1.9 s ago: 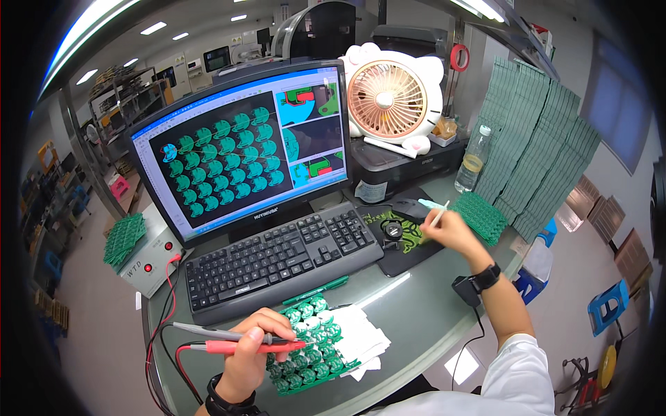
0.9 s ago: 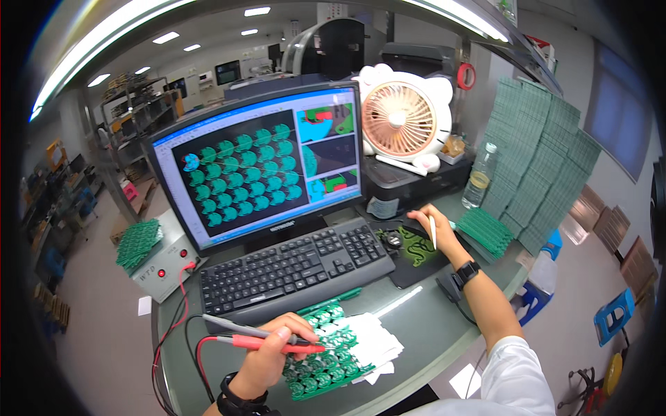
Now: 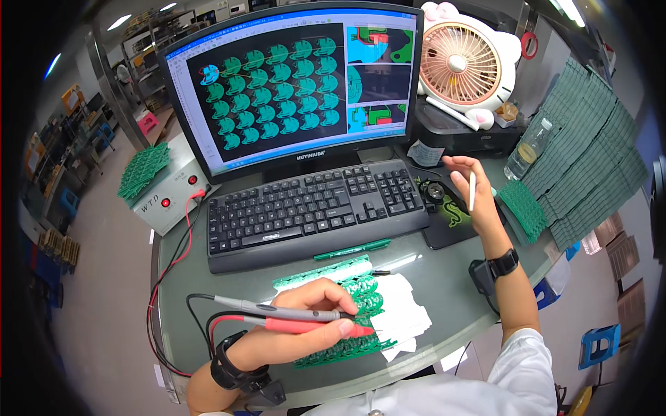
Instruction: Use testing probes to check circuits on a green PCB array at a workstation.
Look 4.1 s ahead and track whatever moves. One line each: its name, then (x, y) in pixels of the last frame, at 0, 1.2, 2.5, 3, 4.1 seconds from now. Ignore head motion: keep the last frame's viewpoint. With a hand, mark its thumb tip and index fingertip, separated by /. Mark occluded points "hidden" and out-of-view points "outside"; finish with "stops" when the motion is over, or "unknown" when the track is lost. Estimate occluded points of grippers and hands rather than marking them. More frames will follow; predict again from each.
red test probe: (312, 328) (314, 335) (323, 330) (259, 292) (242, 261)
gray test probe: (286, 312) (292, 324) (302, 317) (224, 279) (226, 252)
white and yellow craft knife: (471, 192) (422, 204) (407, 210) (426, 211) (396, 296)
left hand: (350, 325)/(351, 311) (351, 332)/(349, 320) (358, 331)/(358, 319) (284, 279)/(290, 273) (249, 244)/(264, 247)
right hand: (454, 175)/(453, 163) (413, 185)/(412, 185) (392, 193)/(393, 190) (419, 194)/(422, 194) (386, 339)/(366, 276)

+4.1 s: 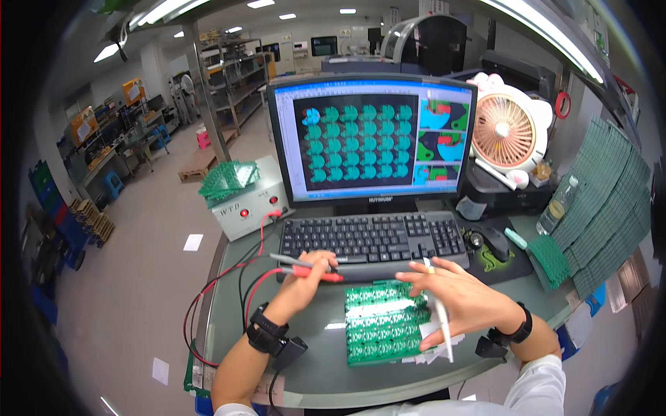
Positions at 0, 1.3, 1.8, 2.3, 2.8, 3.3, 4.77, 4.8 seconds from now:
red test probe: (312, 274) (298, 287) (139, 278) hidden hidden hidden (294, 300) (297, 303)
gray test probe: (300, 263) (396, 274) (406, 244) (422, 263) outside (498, 412) (401, 294) (402, 295)
white and yellow craft knife: (440, 310) (430, 270) (434, 220) (469, 245) outside (524, 413) (431, 296) (433, 296)
green PCB panel: (387, 326) (380, 338) stops
left hand: (323, 260)/(333, 266) (328, 304)/(330, 322) (140, 260)/(142, 258) unknown
right hand: (427, 345)/(419, 292) (374, 270)/(388, 275) (389, 223)/(402, 238) (400, 250)/(419, 267) outside outside (392, 309)/(391, 305) (393, 312)/(392, 307)

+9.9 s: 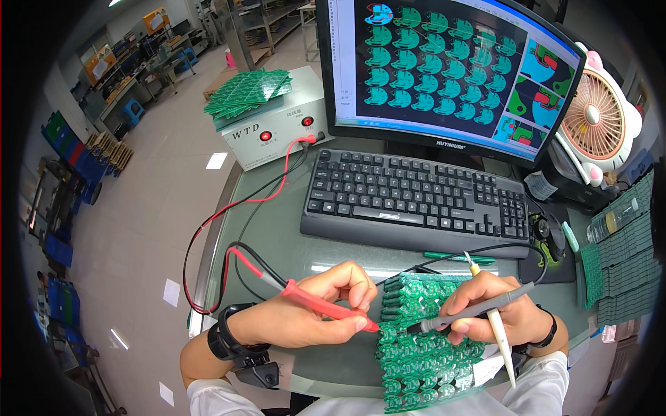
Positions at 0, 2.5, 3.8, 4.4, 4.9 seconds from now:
red test probe: (328, 307) (347, 314) (406, 370) (405, 362) (324, 261)
gray test probe: (473, 309) (357, 291) (412, 350) (413, 341) (344, 245)
white and yellow craft knife: (494, 320) (475, 327) (503, 343) (510, 345) (461, 333)
green PCB panel: (430, 357) (425, 355) (471, 363) (475, 378) (438, 347)
white paper slip: (488, 369) (488, 369) (492, 357) (491, 332) (499, 338)
left hand: (364, 328)/(352, 307) (388, 331)/(384, 335) (439, 376)/(452, 382) (441, 364)/(451, 381) (320, 203)/(392, 228)
right hand: (456, 331)/(453, 310) (434, 348)/(429, 338) (485, 360)/(487, 355) (497, 351)/(503, 332) (445, 374)/(454, 322)

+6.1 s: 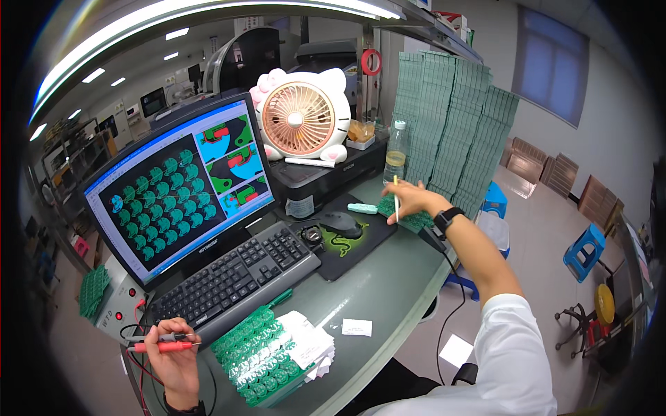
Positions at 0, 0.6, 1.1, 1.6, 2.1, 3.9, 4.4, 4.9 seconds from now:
red test probe: (164, 346) (166, 345) (165, 346) (205, 355) (215, 355) (233, 368) stops
gray test probe: (164, 337) (162, 337) (161, 337) (195, 345) (204, 345) (208, 353) stops
white and yellow craft knife: (396, 200) (402, 198) (413, 199) (368, 206) (349, 240) (297, 254) (296, 243) (298, 257)
mint green highlighter: (362, 208) (362, 208) (362, 208) (358, 207) (324, 255) (291, 299) stops
left hand: (151, 325)/(174, 332) (154, 323)/(175, 332) (151, 323)/(174, 331) (220, 341)/(230, 335) (231, 342)/(243, 337) (254, 359)/(252, 357) stops
right hand: (392, 224)/(389, 195) (397, 221)/(394, 198) (405, 221)/(400, 190) (367, 204)/(366, 205) (343, 256)/(342, 245) (279, 245)/(278, 244) (281, 231)/(282, 229) (277, 250)/(278, 247)

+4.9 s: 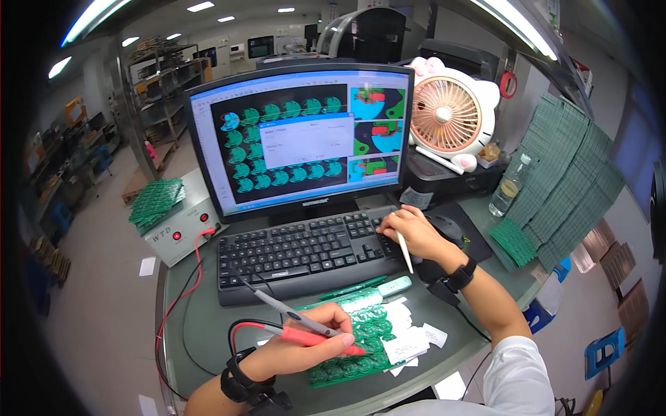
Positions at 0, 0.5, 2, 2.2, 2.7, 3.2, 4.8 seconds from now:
red test probe: (321, 342) (314, 334) (267, 288) (260, 282) (229, 271) (224, 273) (240, 310)
gray test probe: (298, 316) (288, 307) (254, 270) (247, 265) (220, 257) (214, 257) (239, 280)
white and yellow craft knife: (403, 248) (421, 250) (436, 287) (395, 334) (387, 334) stops
green PCB panel: (346, 343) (346, 343) (346, 343) (346, 343) (335, 340) (330, 339) (330, 352)
left hand: (352, 337)/(347, 338) (341, 326)/(339, 326) (282, 277)/(288, 287) (272, 269)/(282, 279) (236, 254)/(261, 269) (229, 252)/(257, 270) (266, 298)/(282, 329)
right hand: (386, 233)/(387, 230) (414, 233)/(416, 233) (409, 303)/(394, 261) (393, 370)/(362, 314) (386, 369)/(349, 328) (381, 369)/(342, 330) (354, 366)/(332, 324)

